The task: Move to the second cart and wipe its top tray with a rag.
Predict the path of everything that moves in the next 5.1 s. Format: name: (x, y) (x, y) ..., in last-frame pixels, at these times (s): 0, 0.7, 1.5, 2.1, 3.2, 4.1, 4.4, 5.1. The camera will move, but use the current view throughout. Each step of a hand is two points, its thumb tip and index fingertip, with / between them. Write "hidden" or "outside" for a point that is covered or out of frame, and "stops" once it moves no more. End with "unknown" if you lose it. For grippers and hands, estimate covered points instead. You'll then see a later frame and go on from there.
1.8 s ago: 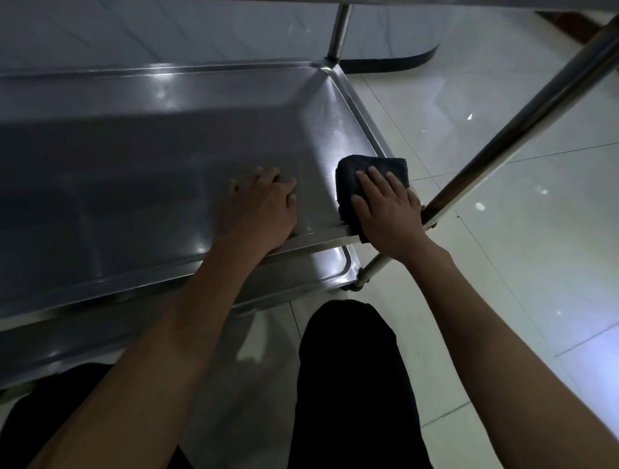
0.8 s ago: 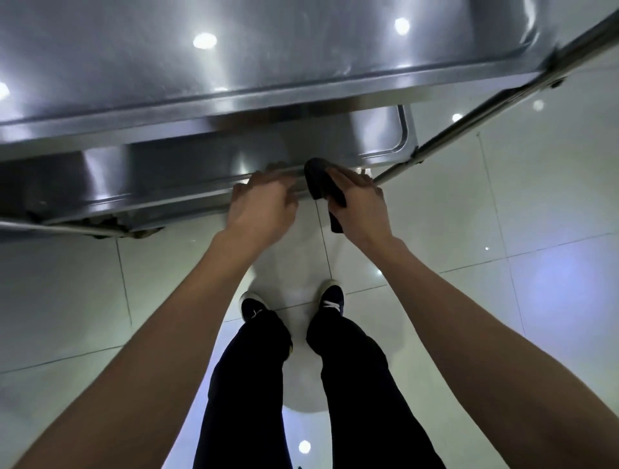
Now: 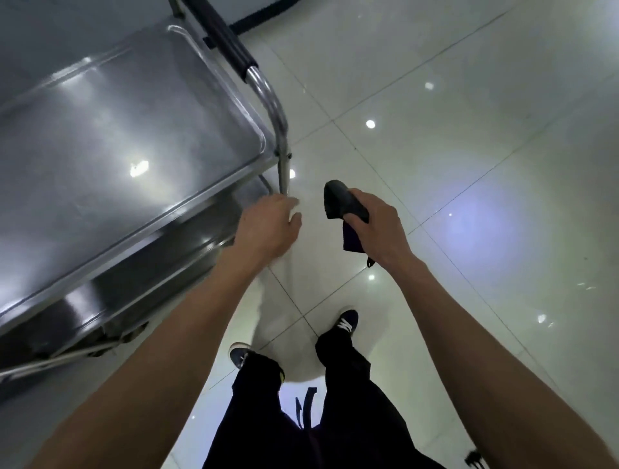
dark grey and purple rag: (346, 211) (487, 116) outside outside outside outside outside (7, 23)
left hand: (297, 211)/(295, 208) (430, 112)/(421, 100) outside outside outside outside outside (48, 5)/(65, 25)
right hand: (350, 214)/(349, 192) (493, 118)/(488, 98) outside outside outside outside outside (2, 19)/(13, 33)

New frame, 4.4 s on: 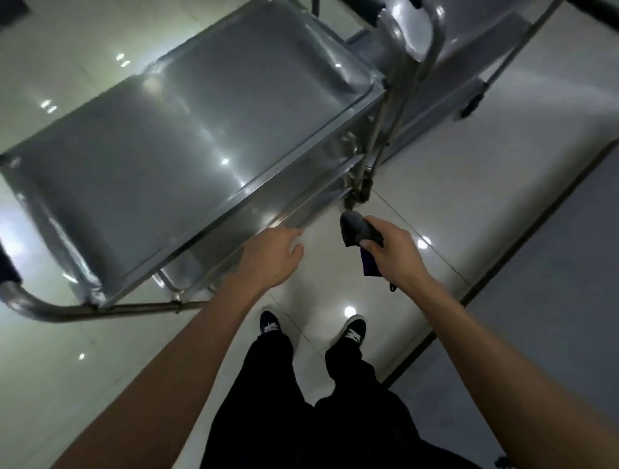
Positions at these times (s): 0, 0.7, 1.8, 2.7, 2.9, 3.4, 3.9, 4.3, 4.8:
dark grey and purple rag: (363, 238) (290, 269) (232, 240) (227, 239) (228, 240) (223, 242) (179, 276) (188, 272) (243, 222)
left hand: (301, 244)/(301, 233) (246, 298)/(241, 288) (215, 285)/(210, 277) (204, 282)/(199, 279) (205, 283)/(200, 279) (197, 295)/(195, 295) (196, 305)/(194, 300) (197, 305)/(194, 302) (235, 255)/(230, 250)
right hand: (364, 241)/(360, 224) (292, 270)/(281, 258) (232, 242)/(223, 230) (225, 243)/(216, 232) (225, 245)/(216, 234) (225, 247)/(214, 236) (182, 284)/(166, 278) (190, 280)/(175, 272) (244, 227)/(234, 216)

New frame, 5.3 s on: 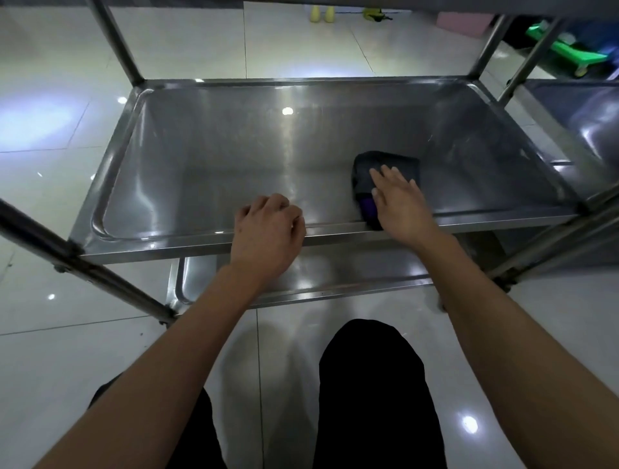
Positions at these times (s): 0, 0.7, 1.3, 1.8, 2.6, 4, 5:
dark grey and purple rag: (384, 184) (261, 166) (128, 171) (226, 159) (358, 182) (451, 200) (483, 191)
left hand: (296, 219)/(293, 220) (160, 219)/(157, 218) (142, 230)/(146, 220) (166, 224)/(171, 217) (332, 240)/(313, 222) (409, 226)/(402, 215) (418, 232)/(415, 222)
right hand: (378, 188)/(375, 168) (250, 170)/(245, 149) (118, 177)/(102, 160) (215, 161)/(210, 144) (355, 189)/(348, 169) (450, 207)/(445, 186) (478, 193)/(472, 173)

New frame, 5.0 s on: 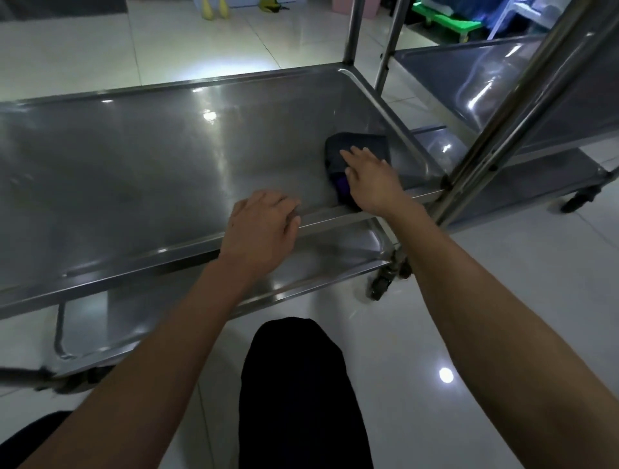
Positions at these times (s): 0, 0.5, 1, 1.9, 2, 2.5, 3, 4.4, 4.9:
dark grey and purple rag: (357, 164) (206, 184) (267, 170) (371, 136) (359, 137) (246, 154) (193, 163) (396, 164) (318, 184)
left hand: (293, 218)/(293, 208) (160, 231)/(159, 229) (219, 210)/(219, 208) (312, 191)/(304, 200) (298, 195)/(291, 197) (186, 209)/(185, 198) (170, 214)/(168, 208) (299, 184)/(298, 185) (265, 201)/(270, 199)
right hand: (351, 167)/(345, 148) (198, 190)/(185, 168) (262, 172)/(255, 152) (364, 136)/(362, 121) (351, 136)/(348, 121) (238, 156)/(230, 139) (186, 166)/(176, 149) (391, 172)/(389, 153) (310, 194)/(307, 171)

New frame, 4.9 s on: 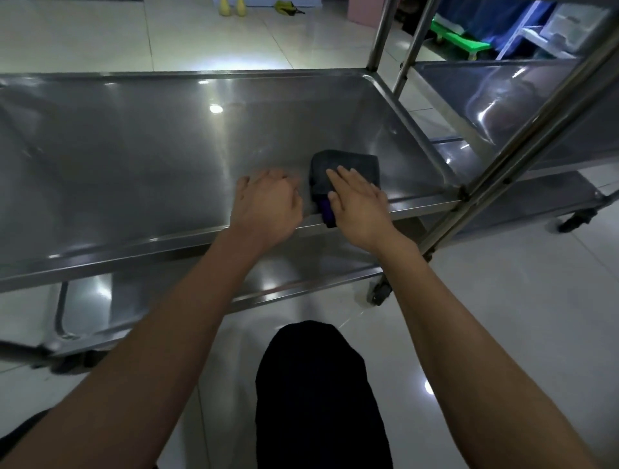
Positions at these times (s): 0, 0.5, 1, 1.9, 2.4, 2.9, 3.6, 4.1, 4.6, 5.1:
dark grey and purple rag: (342, 182) (258, 194) (229, 212) (189, 282) (165, 306) (154, 296) (89, 305) (85, 307) (180, 282) (243, 268)
left hand: (292, 193)/(294, 192) (194, 227)/(194, 206) (190, 246)/(173, 210) (145, 308)/(140, 285) (89, 338)/(91, 318) (110, 340)/(110, 322) (66, 357)/(71, 348) (72, 357)/(72, 349) (146, 326)/(148, 314) (196, 302)/(197, 295)
right hand: (334, 191)/(332, 168) (247, 209)/(246, 182) (214, 236)/(219, 200) (218, 318)/(182, 289) (181, 314)/(166, 291) (149, 306)/(148, 286) (81, 320)/(71, 301) (80, 319)/(70, 301) (173, 293)/(169, 273) (238, 276)/(235, 260)

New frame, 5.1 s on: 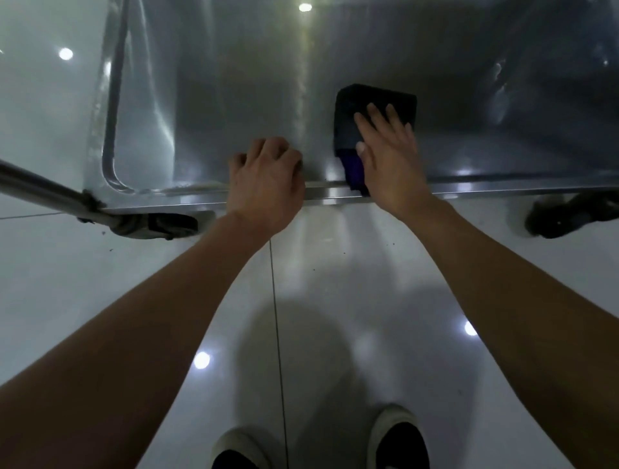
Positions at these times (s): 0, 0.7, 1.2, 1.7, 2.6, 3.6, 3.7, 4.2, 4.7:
dark grey and purple rag: (373, 132) (362, 116) (211, 93) (151, 88) (367, 83) (394, 144) stops
left hand: (294, 172)/(293, 162) (260, 163)/(263, 151) (155, 160)/(161, 147) (152, 165)/(158, 155) (328, 166)/(329, 151) (354, 171)/(351, 164) (351, 175)/(351, 167) (371, 176)/(362, 170) (345, 169)/(351, 161)
right hand: (364, 142)/(361, 115) (349, 122)/(347, 95) (197, 104)/(187, 76) (138, 98)/(126, 74) (357, 88)/(351, 65) (388, 156)/(382, 127) (389, 161)/(384, 127) (439, 201)/(429, 165) (378, 154)/(377, 122)

